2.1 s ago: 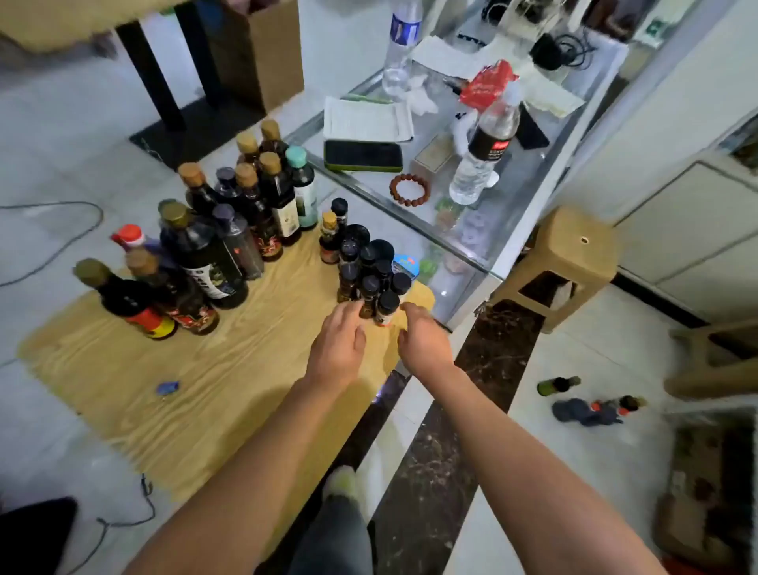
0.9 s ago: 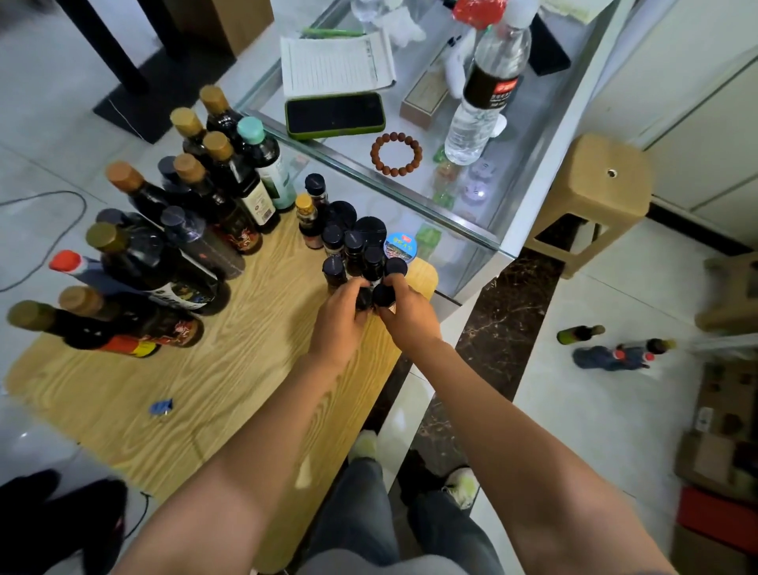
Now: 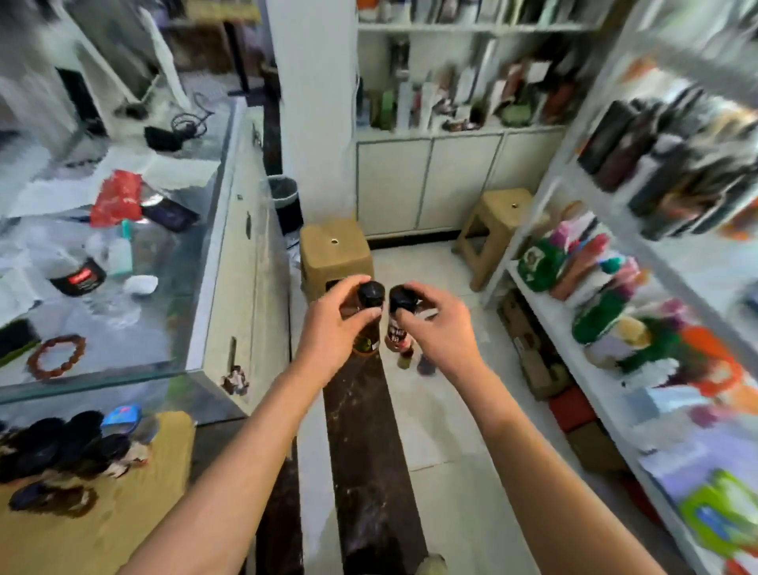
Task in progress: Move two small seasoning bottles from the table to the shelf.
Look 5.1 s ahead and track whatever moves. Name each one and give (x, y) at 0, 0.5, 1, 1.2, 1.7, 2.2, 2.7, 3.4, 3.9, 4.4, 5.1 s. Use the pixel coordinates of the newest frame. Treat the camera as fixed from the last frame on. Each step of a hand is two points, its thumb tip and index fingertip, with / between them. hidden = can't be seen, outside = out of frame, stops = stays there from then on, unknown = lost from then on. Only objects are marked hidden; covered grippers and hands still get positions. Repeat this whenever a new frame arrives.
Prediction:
small amber oil bottle with black cap: (368, 318) (703, 228) outside outside outside outside outside outside outside outside outside
chili powder shaker with black cap: (400, 318) (751, 241) outside outside outside outside outside outside outside outside outside
left hand: (379, 313)/(373, 282) (730, 218)/(718, 177) outside outside outside outside outside outside outside outside outside
right hand: (398, 314)/(398, 288) outside outside outside outside outside outside outside outside outside outside

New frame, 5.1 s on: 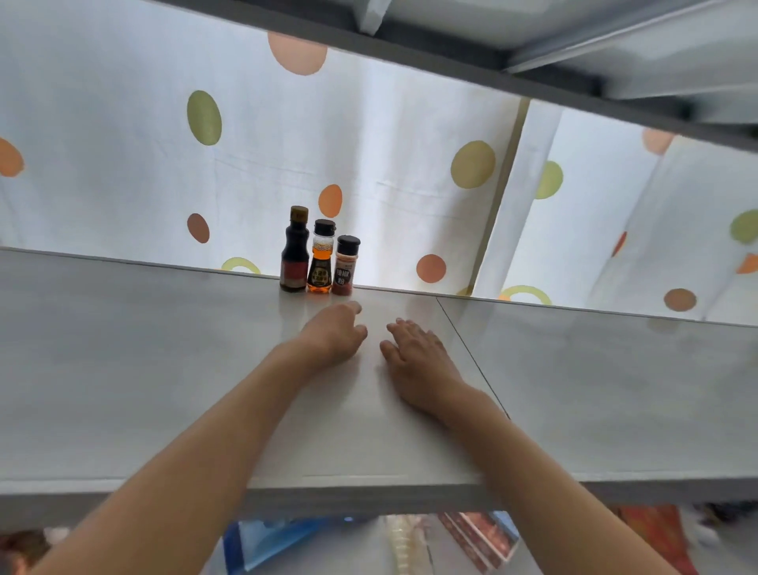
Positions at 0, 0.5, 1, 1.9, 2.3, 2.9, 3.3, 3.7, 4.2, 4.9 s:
left hand: (363, 328)/(358, 306) (423, 501)/(407, 429) outside unknown
right hand: (386, 341)/(389, 322) (433, 495)/(405, 431) outside unknown

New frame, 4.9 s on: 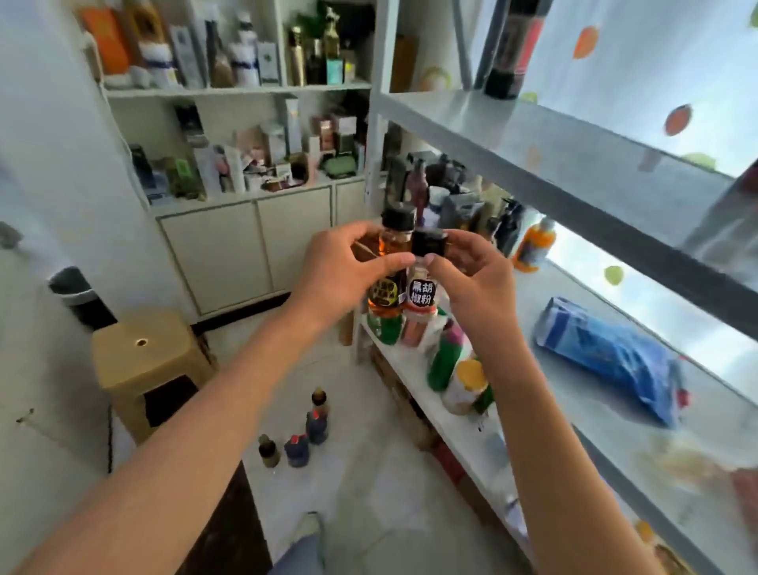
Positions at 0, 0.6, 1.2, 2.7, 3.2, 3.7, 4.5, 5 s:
small amber oil bottle with black cap: (391, 258) (598, 140) (696, 172) outside outside stops
black pepper shaker with black cap: (423, 273) (626, 167) (727, 189) outside outside outside outside hidden
left hand: (416, 254)/(395, 236) (626, 131)/(606, 124) (691, 194)/(699, 167) outside outside (748, 195)/(723, 165) (642, 268)/(657, 230) (422, 395)/(423, 344)
right hand: (425, 257)/(434, 235) (639, 154)/(659, 131) (733, 184)/outside outside outside outside (693, 273)/(714, 246) (449, 393)/(453, 349)

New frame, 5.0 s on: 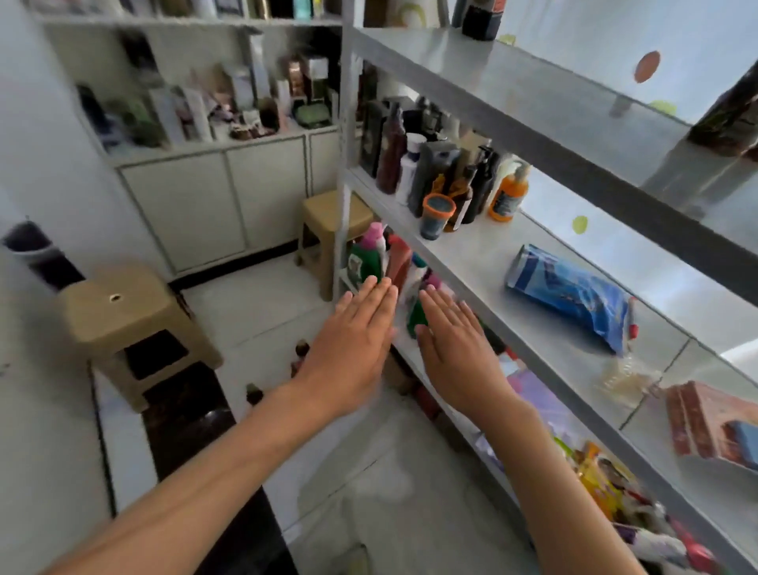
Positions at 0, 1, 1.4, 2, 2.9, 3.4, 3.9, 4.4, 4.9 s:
small amber oil bottle with black cap: hidden hidden outside outside outside outside outside (486, 382) outside
small soy sauce bottle with white label: hidden outside outside outside outside outside outside (512, 383) outside
left hand: (391, 323)/(392, 277) outside outside outside outside outside outside (517, 334)/(499, 278) outside
right hand: (417, 321)/(419, 283) outside outside outside outside outside outside (537, 347)/(527, 336) outside

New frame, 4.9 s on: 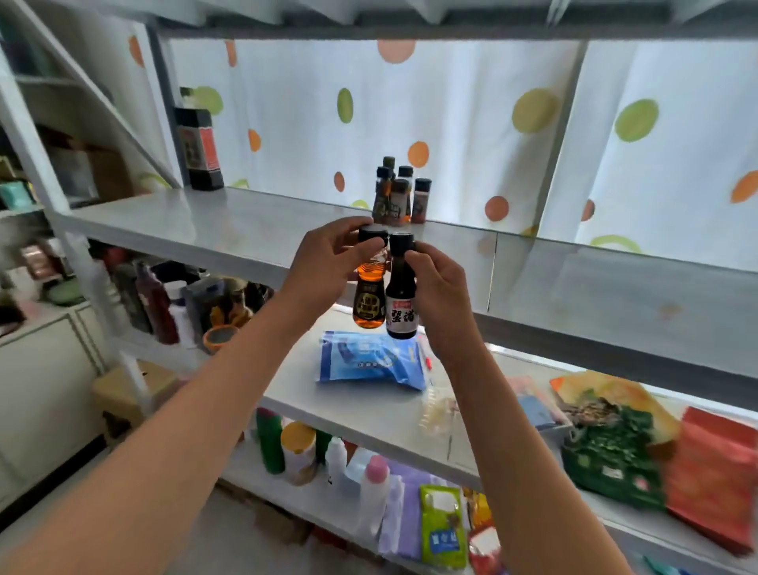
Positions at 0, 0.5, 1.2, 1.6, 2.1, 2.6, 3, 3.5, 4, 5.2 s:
small amber oil bottle with black cap: (371, 280) (379, 207) (387, 209) (386, 210) (370, 197) (374, 191) (375, 192) (375, 191) (370, 197) (370, 197)
small soy sauce bottle with white label: (402, 288) (402, 220) (404, 219) (411, 223) (416, 207) (418, 197) (418, 198) (418, 197) (418, 197) hidden
left hand: (379, 242)/(376, 222) (389, 186)/(390, 172) (395, 228)/(390, 191) (394, 237)/(382, 213) (377, 224)/(366, 205) (380, 217)/(370, 201) (379, 216)/(370, 202) (380, 215)/(370, 200) (372, 227)/(357, 220) outside
right hand: (409, 256)/(389, 252) (411, 197)/(397, 196) (410, 204)/(405, 190) (388, 233)/(413, 224) (402, 222)/(416, 215) (408, 209)/(423, 210) (416, 214)/(422, 211) (414, 218)/(432, 209) (404, 234)/(417, 240) outside/(27, 561)

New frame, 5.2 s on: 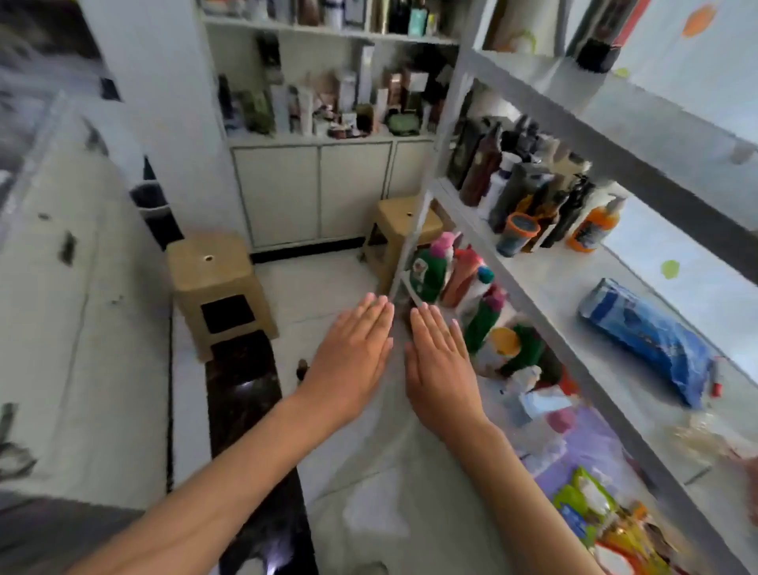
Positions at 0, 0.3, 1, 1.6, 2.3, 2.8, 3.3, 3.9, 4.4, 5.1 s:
small sauce bottle with yellow cap and red label: hidden hidden outside outside outside outside outside (299, 307) (688, 260) outside
white pepper shaker with black cap: hidden outside outside outside outside outside outside (360, 314) (710, 292) outside
left hand: (391, 334)/(389, 296) (174, 388)/(162, 348) outside outside outside outside outside (302, 313)/(292, 273) (724, 260)/(715, 232) outside
right hand: (408, 340)/(414, 303) (193, 389)/(193, 347) outside outside outside outside outside (347, 297)/(355, 265) outside outside

